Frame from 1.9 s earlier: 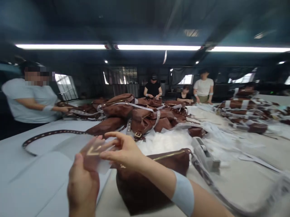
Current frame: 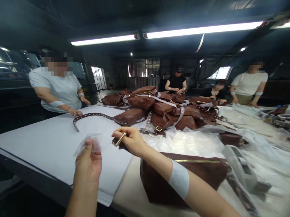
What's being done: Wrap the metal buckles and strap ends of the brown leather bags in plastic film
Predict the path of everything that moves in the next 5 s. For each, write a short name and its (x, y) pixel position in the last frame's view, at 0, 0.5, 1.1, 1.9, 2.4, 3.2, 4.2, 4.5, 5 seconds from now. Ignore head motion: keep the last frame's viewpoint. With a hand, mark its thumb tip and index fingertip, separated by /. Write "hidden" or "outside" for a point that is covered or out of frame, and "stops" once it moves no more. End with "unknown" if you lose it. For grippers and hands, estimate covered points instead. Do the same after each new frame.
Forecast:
brown leather bag with gold zipper and buckle: (181, 180) (181, 178) (179, 179) (177, 175) (179, 176) (180, 174) (179, 172) stops
long clear plastic sleeve: (88, 145) (91, 148) (92, 145) (98, 140) (108, 137) (116, 134) (124, 118) (162, 115) (169, 122)
left hand: (91, 140)/(87, 138) (88, 146)/(85, 145) (91, 142)/(87, 142) (111, 135)/(108, 133) (117, 136)/(116, 133) unknown
right hand: (112, 133)/(112, 138) (107, 137)/(106, 141) (107, 131)/(109, 133) (119, 142)/(117, 129) (124, 143)/(124, 129) (130, 128)/(129, 129) (146, 125)/(145, 127) (151, 123)/(150, 125) (167, 134)/(166, 133)

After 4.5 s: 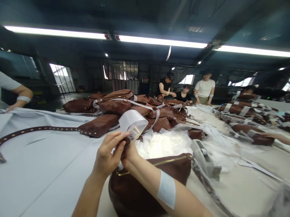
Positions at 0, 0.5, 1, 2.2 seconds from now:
long clear plastic sleeve: (132, 124) (140, 131) (143, 129) (137, 133)
left hand: (123, 142)/(127, 134) (131, 147)/(128, 140) (134, 145)/(128, 134) (124, 143)/(122, 136)
right hand: (122, 134)/(121, 137) (137, 145)/(137, 143) (138, 139)/(139, 138) (133, 142)/(134, 149)

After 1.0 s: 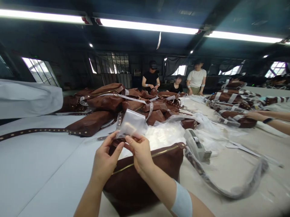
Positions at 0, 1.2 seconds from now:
long clear plastic sleeve: (132, 124) (125, 129)
left hand: (123, 143)/(117, 132) (112, 141)/(109, 134)
right hand: (125, 136)/(128, 134) (122, 139)/(123, 146)

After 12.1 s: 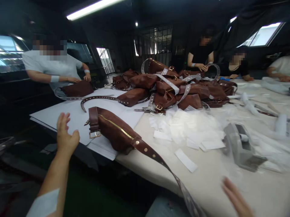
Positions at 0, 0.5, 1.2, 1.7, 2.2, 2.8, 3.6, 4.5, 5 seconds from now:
brown leather bag with gold zipper and buckle: (116, 131) (152, 160) outside outside outside outside outside outside outside
small clear plastic sleeve: hidden hidden hidden hidden hidden (183, 164) (187, 175) (177, 170) (177, 170)

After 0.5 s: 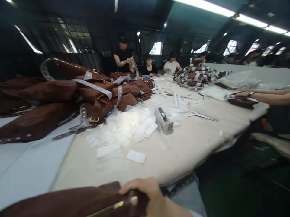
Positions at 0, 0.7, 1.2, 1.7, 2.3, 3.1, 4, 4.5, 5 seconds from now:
brown leather bag with gold zipper and buckle: (91, 204) (173, 204) (177, 192) (174, 189) (175, 189) (173, 193) stops
small clear plastic sleeve: hidden hidden hidden hidden (131, 172) (137, 180) (127, 183) (128, 183) (135, 184)
right hand: outside/(120, 192) (216, 187)/(207, 175) (137, 203)/(134, 202) (145, 180)/(140, 184) (145, 175)/(144, 176) (142, 174)/(143, 181) (140, 190)/(139, 203) stops

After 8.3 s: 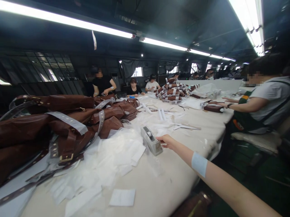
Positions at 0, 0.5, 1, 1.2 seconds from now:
piece of clear tape: hidden hidden (167, 144) (149, 170)

